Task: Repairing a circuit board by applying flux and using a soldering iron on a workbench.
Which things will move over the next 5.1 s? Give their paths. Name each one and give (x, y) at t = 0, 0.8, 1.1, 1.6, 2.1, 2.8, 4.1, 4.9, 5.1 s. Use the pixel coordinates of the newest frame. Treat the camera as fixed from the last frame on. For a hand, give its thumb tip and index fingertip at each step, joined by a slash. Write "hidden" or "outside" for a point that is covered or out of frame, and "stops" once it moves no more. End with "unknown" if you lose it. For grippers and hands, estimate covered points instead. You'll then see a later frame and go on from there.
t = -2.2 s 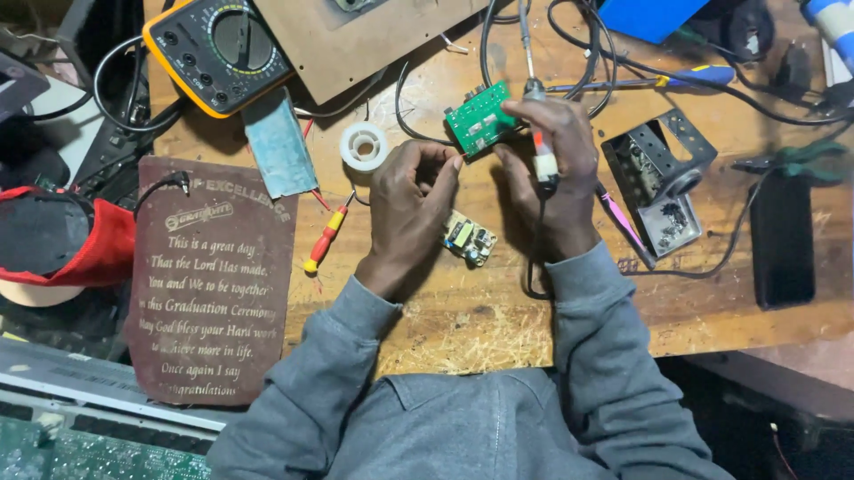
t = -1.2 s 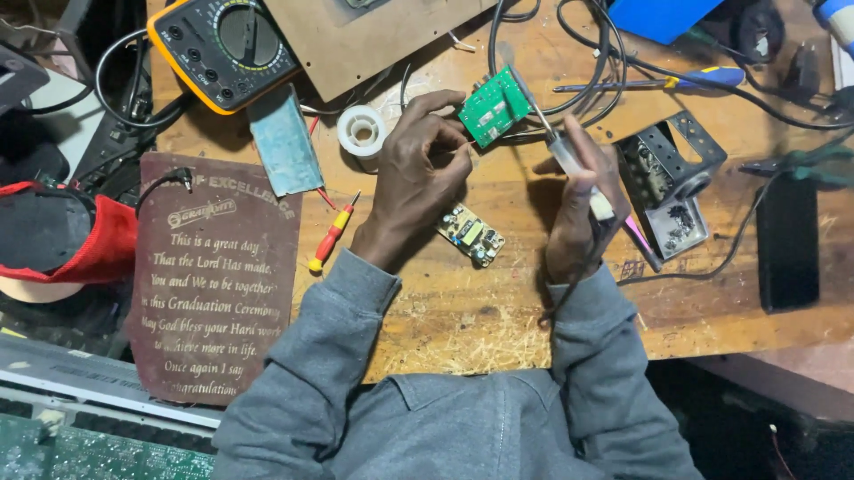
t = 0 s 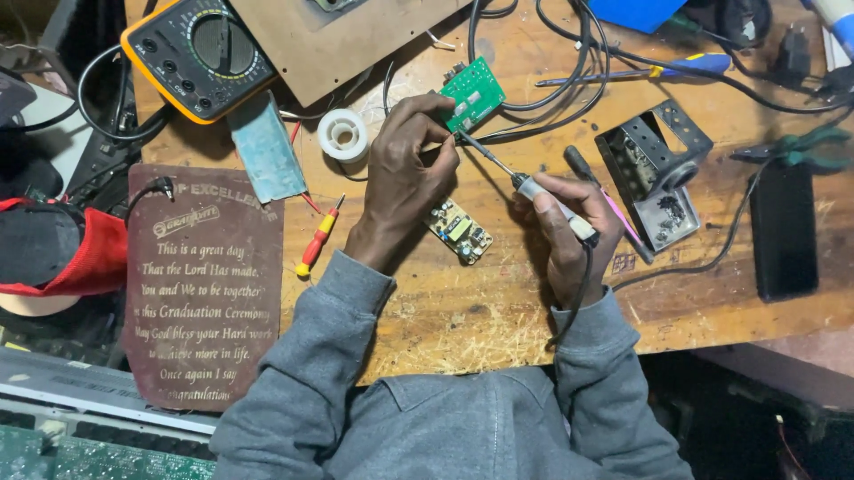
soldering iron: (532, 191) (526, 187) (527, 188) (525, 188) (524, 189) (546, 179) (509, 83) (512, 105) (491, 114)
right hand: (543, 191)/(548, 174) (529, 190)/(535, 170) (528, 191)/(533, 171) (532, 198)/(532, 178) (532, 197)/(532, 178) (555, 192)/(558, 170) (454, 128)/(490, 74) (486, 126)/(495, 108) (466, 134)/(464, 125)

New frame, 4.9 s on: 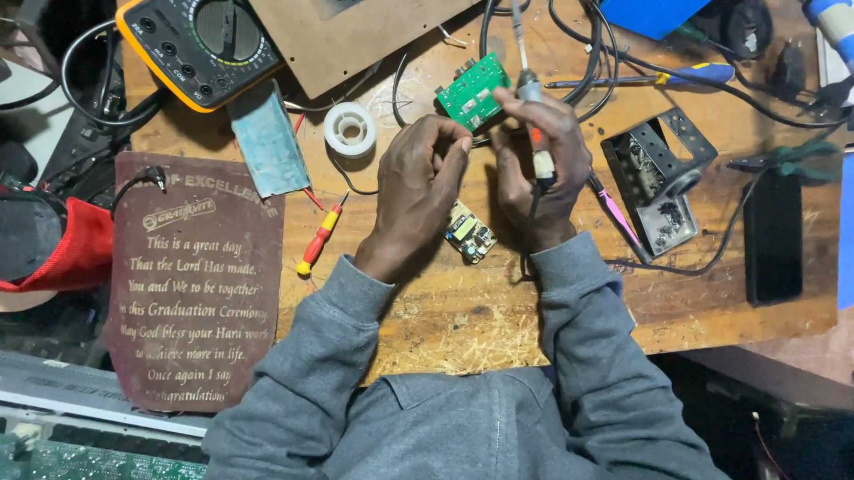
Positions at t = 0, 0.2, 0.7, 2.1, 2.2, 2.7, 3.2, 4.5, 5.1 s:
soldering iron: (532, 107) (510, 115) (501, 110) (512, 96) (514, 94) (578, 102) (572, 124) stops
left hand: (463, 138)/(463, 150) (467, 144)/(468, 146) (468, 150)/(470, 142) (456, 131)/(449, 136) (452, 129)/(447, 137) (444, 128)/(447, 141) (442, 134)/(457, 137) (452, 128)/(455, 132) (452, 126)/(456, 131)
right hand: (503, 127)/(516, 109) (483, 135)/(483, 125) (482, 128)/(473, 112) (490, 119)/(486, 96) (500, 115)/(500, 82) (600, 97)/(586, 91) (589, 121)/(576, 117) (581, 134)/(570, 119) (586, 127)/(574, 117)

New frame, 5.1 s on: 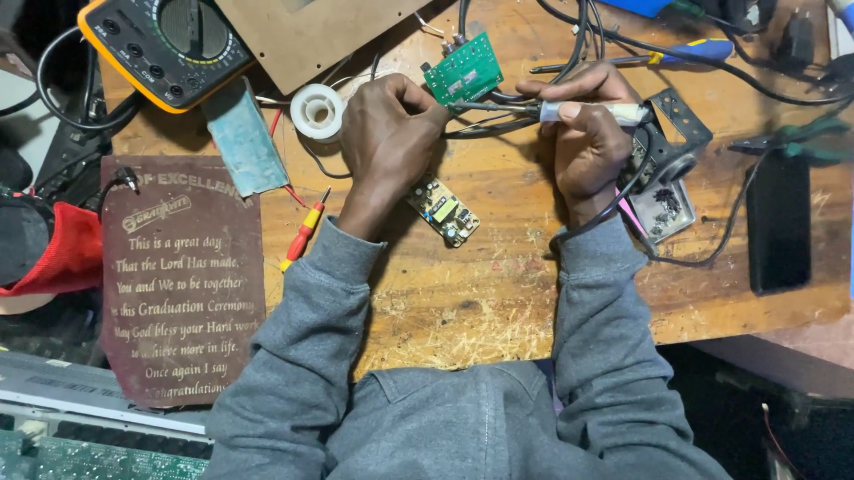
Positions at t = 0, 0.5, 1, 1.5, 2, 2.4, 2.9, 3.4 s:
green circuit board: (463, 73) (462, 74) (467, 80) (518, 181) (593, 281) (608, 306) (603, 300) (659, 333)
soldering iron: (552, 112) (567, 76) (546, 66) (668, 136) (791, 211) (779, 272) (828, 305) (842, 312)
small beige power supply board: (444, 212) (444, 212) (444, 212) hidden hidden hidden (459, 370) (488, 396)
left hand: (431, 114)/(435, 119) (430, 116)/(435, 119) (437, 114)/(434, 123) (485, 264)/(470, 266) (545, 400)/(526, 395) (569, 395)/(556, 396) (562, 399)/(540, 401) (615, 449)/(584, 448)
right hand: (567, 109)/(555, 99) (594, 74)/(579, 46) (492, 92)/(523, 52) (575, 200)/(675, 122) (661, 300)/(824, 216) (597, 367)/(761, 279) (683, 421)/(830, 299) (687, 366)/(847, 306)

